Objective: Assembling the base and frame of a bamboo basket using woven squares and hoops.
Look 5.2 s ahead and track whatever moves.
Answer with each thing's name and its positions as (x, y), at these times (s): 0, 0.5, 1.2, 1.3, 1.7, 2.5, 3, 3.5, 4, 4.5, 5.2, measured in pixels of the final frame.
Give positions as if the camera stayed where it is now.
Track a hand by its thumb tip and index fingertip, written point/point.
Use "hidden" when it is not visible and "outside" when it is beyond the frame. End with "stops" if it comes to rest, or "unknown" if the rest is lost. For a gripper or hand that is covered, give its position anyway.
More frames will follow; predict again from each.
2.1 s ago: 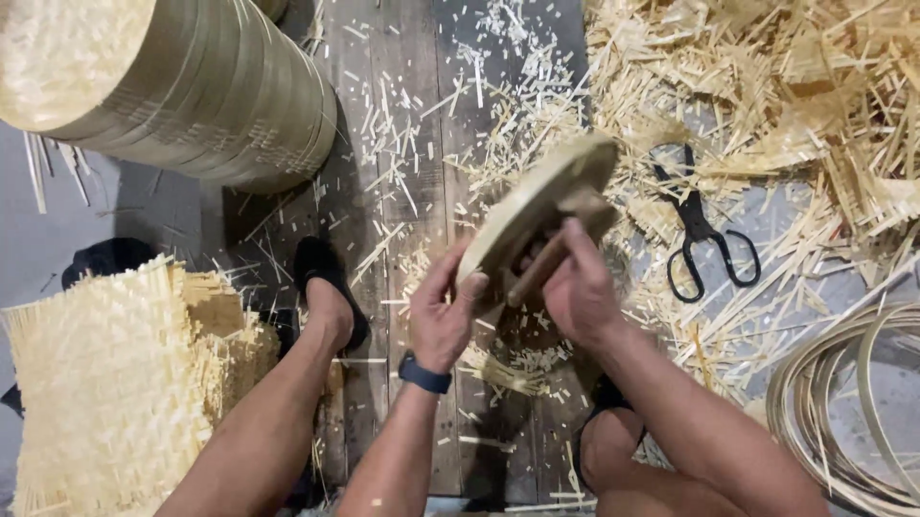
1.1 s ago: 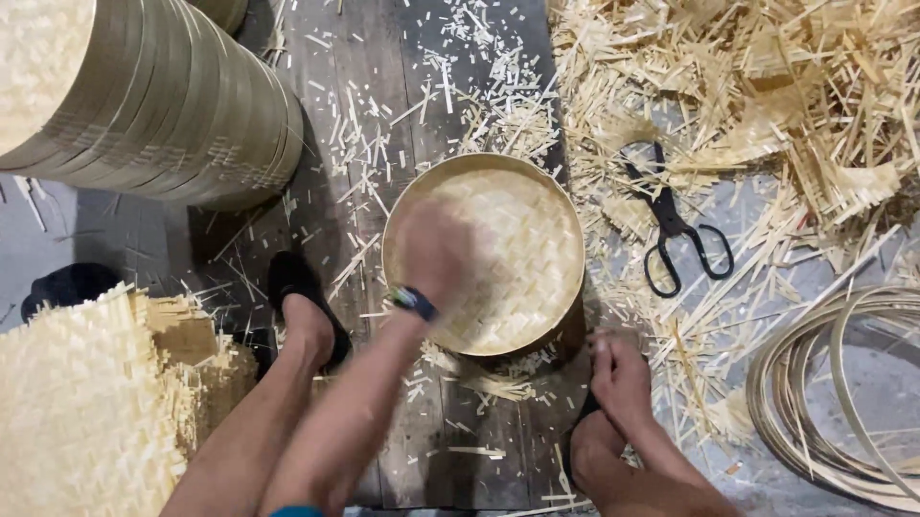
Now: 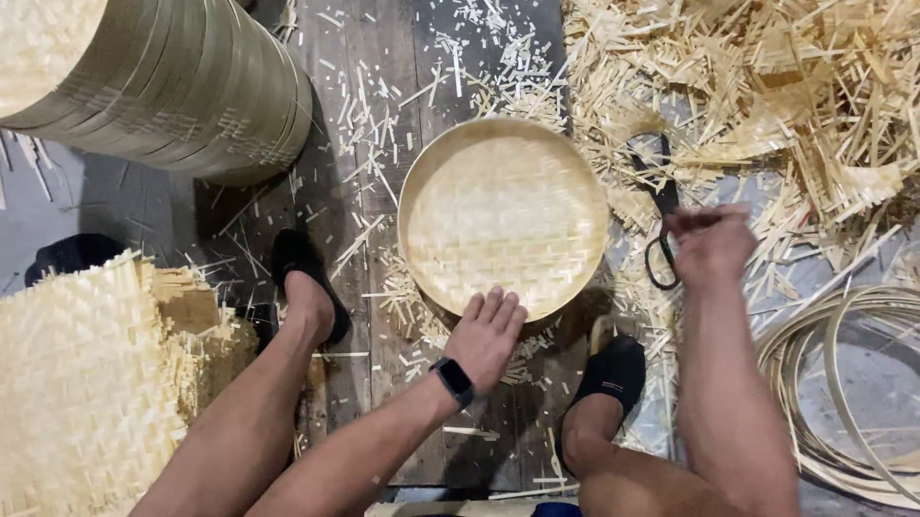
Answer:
round woven bamboo tray: (503, 221) (350, 58) outside outside outside stops
woven bamboo square: (83, 391) (83, 391) (83, 391) (83, 391) (83, 391) (31, 443) (29, 447) (34, 269) (536, 262) (539, 252) (546, 255)
left hand: (500, 338)/(521, 305) (344, 204)/(374, 176) (96, 117)/(92, 97) (89, 118)/(85, 92) (131, 134)/(25, 53) (135, 374)/(129, 382) (129, 370)/(129, 378) (175, 365)/(148, 325) (468, 278)/(418, 249) (464, 267)/(445, 276) (466, 267)/(444, 257)
right hand: (745, 205)/(712, 208) (634, 336)/(638, 321) (597, 361)/(595, 348) (597, 361)/(596, 347) (595, 357)/(597, 344) (592, 346)/(594, 337) (596, 347)/(600, 339) (639, 293)/(623, 285) (609, 270)/(619, 259) (531, 306)/(538, 266) (536, 308)/(540, 264)

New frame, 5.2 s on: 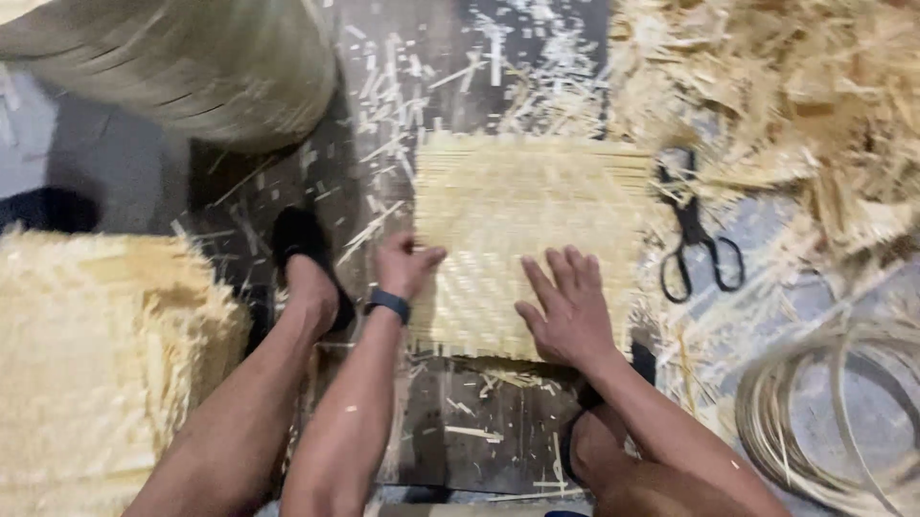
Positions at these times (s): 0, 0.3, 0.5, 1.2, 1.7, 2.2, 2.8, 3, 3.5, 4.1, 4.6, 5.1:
woven bamboo square: (529, 247) (519, 244) (514, 244) (539, 235) (539, 235) (539, 235) (539, 235) (539, 235) (539, 235) (559, 228) (543, 246) (528, 257)
thin bamboo hoop: (857, 416) (857, 416) outside (771, 174) (587, 232) (546, 208) (541, 229) (541, 231) (544, 239) (562, 227) (546, 241) (530, 255)
left hand: (439, 250)/(416, 237) (445, 246)/(426, 244) (442, 248)/(422, 239) (492, 105)/(533, 131) (426, 137)/(446, 166) (408, 203)/(430, 216) (442, 220)/(437, 213) (445, 220)/(438, 211) (452, 233)/(447, 228) (545, 154)/(538, 128) (546, 147)/(533, 147) (526, 156)/(510, 178)
right hand: (519, 302)/(528, 257) (722, 304)/(766, 280) (849, 418)/(864, 424) outside/(910, 72) (776, 161)/(746, 209) (668, 203)/(683, 178) (636, 233)/(643, 228) (634, 233)/(641, 227) (637, 238)/(646, 233) (503, 333)/(516, 268) (565, 159)/(572, 129) (587, 171)/(589, 191)

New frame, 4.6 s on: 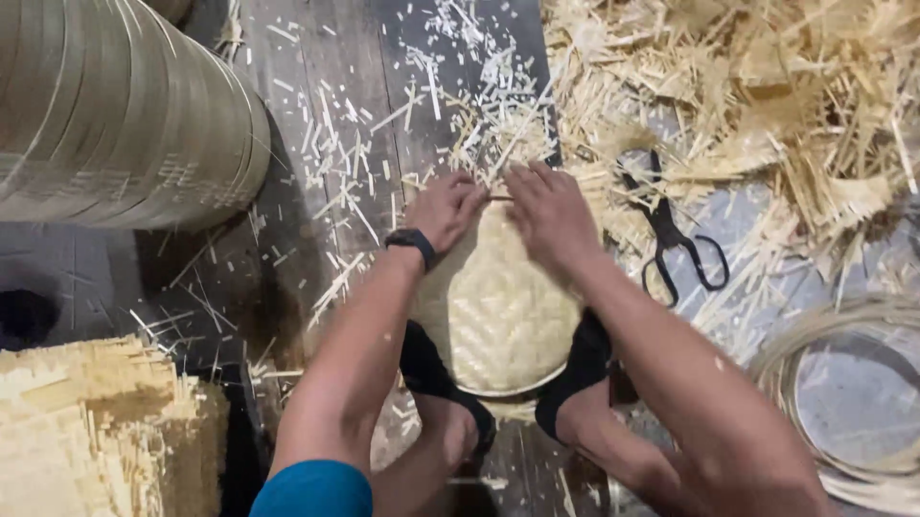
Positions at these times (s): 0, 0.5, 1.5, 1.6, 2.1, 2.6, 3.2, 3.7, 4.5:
woven bamboo square: (497, 294) (488, 296) (482, 288) (482, 269) (495, 306) stops
thin bamboo hoop: (497, 296) (488, 297) (482, 290) (482, 265) (493, 303) stops
black scissors: (666, 230) (666, 230) (666, 230) (666, 230) (666, 230) (652, 243) (608, 292) (625, 279) (608, 269)
left hand: (486, 184)/(475, 181) (469, 189)/(457, 212) (368, 259)/(394, 256) (353, 267)/(374, 260) (401, 250)/(369, 235) (466, 236)/(447, 212) (538, 254)/(452, 253) (536, 261)/(450, 255) (543, 285)/(469, 244)
right hand: (504, 205)/(507, 170) (536, 199)/(541, 217) (588, 256)/(565, 268) (613, 247)/(583, 250) (620, 270)/(622, 262) (641, 306)/(664, 277) (610, 319)/(639, 306) (631, 303)/(653, 301) (625, 278)/(645, 286)

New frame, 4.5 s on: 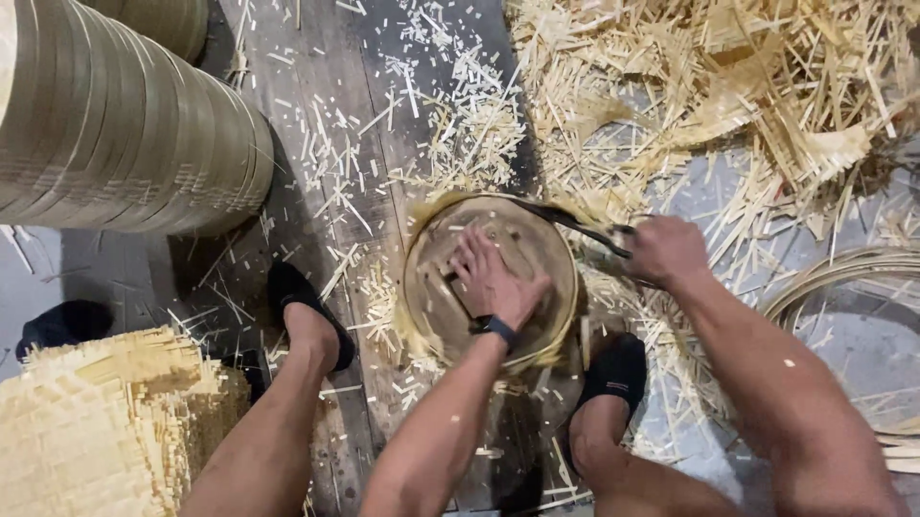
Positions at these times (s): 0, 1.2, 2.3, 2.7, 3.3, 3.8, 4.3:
black scissors: (597, 236) (600, 236) (562, 216) (575, 219) (558, 220) (558, 216) (585, 257)
left hand: (541, 259)/(466, 225) (510, 333)/(536, 278) (522, 312)/(516, 268) (498, 339)/(518, 288) (531, 294)/(487, 239) (517, 321)/(506, 258) (514, 332)/(517, 277)
right hand: (626, 247)/(650, 254) (616, 261)/(653, 243) (590, 243)/(611, 214) (597, 244)/(623, 224) (583, 241)/(614, 231) (600, 240)/(619, 232) (607, 294)/(630, 289)

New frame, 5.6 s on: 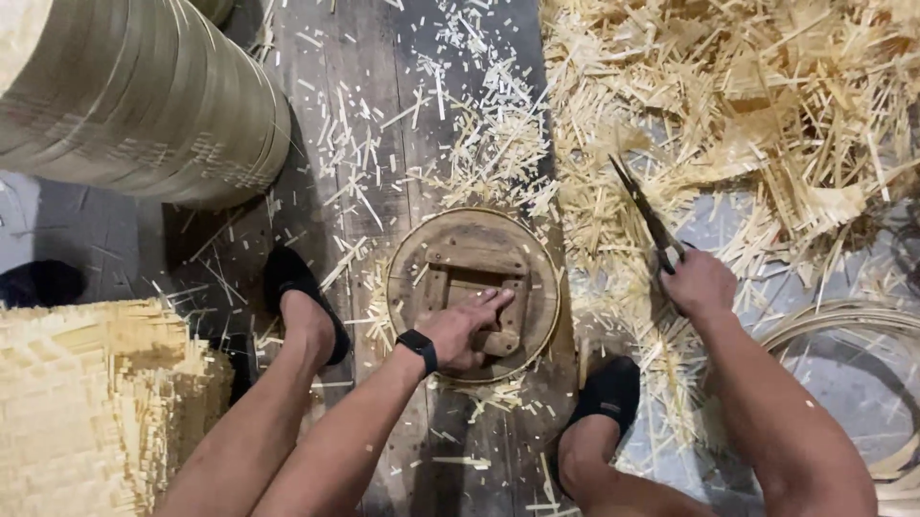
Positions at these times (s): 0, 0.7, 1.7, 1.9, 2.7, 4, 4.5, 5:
woven bamboo square: (473, 294) (477, 303) (480, 303) (485, 301) (484, 291) (455, 275) (500, 218) outside
thin bamboo hoop: (473, 294) (477, 303) (480, 303) (484, 301) (484, 291) (455, 275) (500, 218) outside
black scissors: (655, 227) (649, 215) (653, 248) stops
left hand: (475, 359)/(504, 315) (492, 348)/(486, 331) (411, 255)/(404, 257) (408, 261)/(401, 262) (431, 339)/(434, 347) (383, 196)/(373, 222) (468, 315)/(483, 301) outside
right hand: (654, 271)/(675, 274) (659, 257)/(688, 253) (551, 338)/(554, 338) (568, 316)/(570, 311) (536, 313)/(571, 280) (571, 331)/(551, 343) (567, 352)/(572, 362) (559, 364)/(566, 369)

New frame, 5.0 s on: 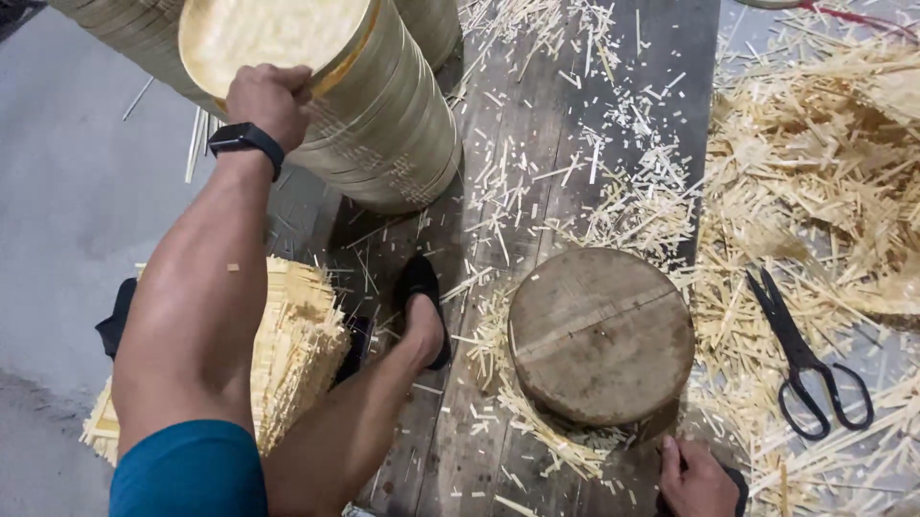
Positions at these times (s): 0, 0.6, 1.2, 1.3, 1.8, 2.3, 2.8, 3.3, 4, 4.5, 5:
woven bamboo square: (276, 32) (266, 63) (266, 63) (266, 63) (266, 63) (266, 63) (266, 63) (266, 63) hidden hidden hidden
woven bamboo square: (262, 359) (262, 359) (262, 359) (262, 359) (179, 331) (133, 197) (612, 326) (625, 315) (630, 318) (614, 306) (621, 309)
left hand: (295, 91)/(311, 75) (311, 123)/(286, 57) (287, 325)/(210, 311) (304, 317)/(225, 297) (220, 284)/(219, 285) (169, 313)/(164, 316) (616, 413)/(598, 379) (539, 304)/(528, 307) (540, 305)/(533, 298) (544, 299)/(526, 288) (549, 298)/(538, 291)
right hand: (667, 442)/(674, 452) (666, 431)/(675, 443) (671, 415)/(680, 425) (672, 418)/(683, 421) (681, 421)/(689, 429) (694, 420)/(688, 429) (699, 366)/(698, 367) (611, 367)/(622, 323) (619, 361)/(631, 321) outside outside

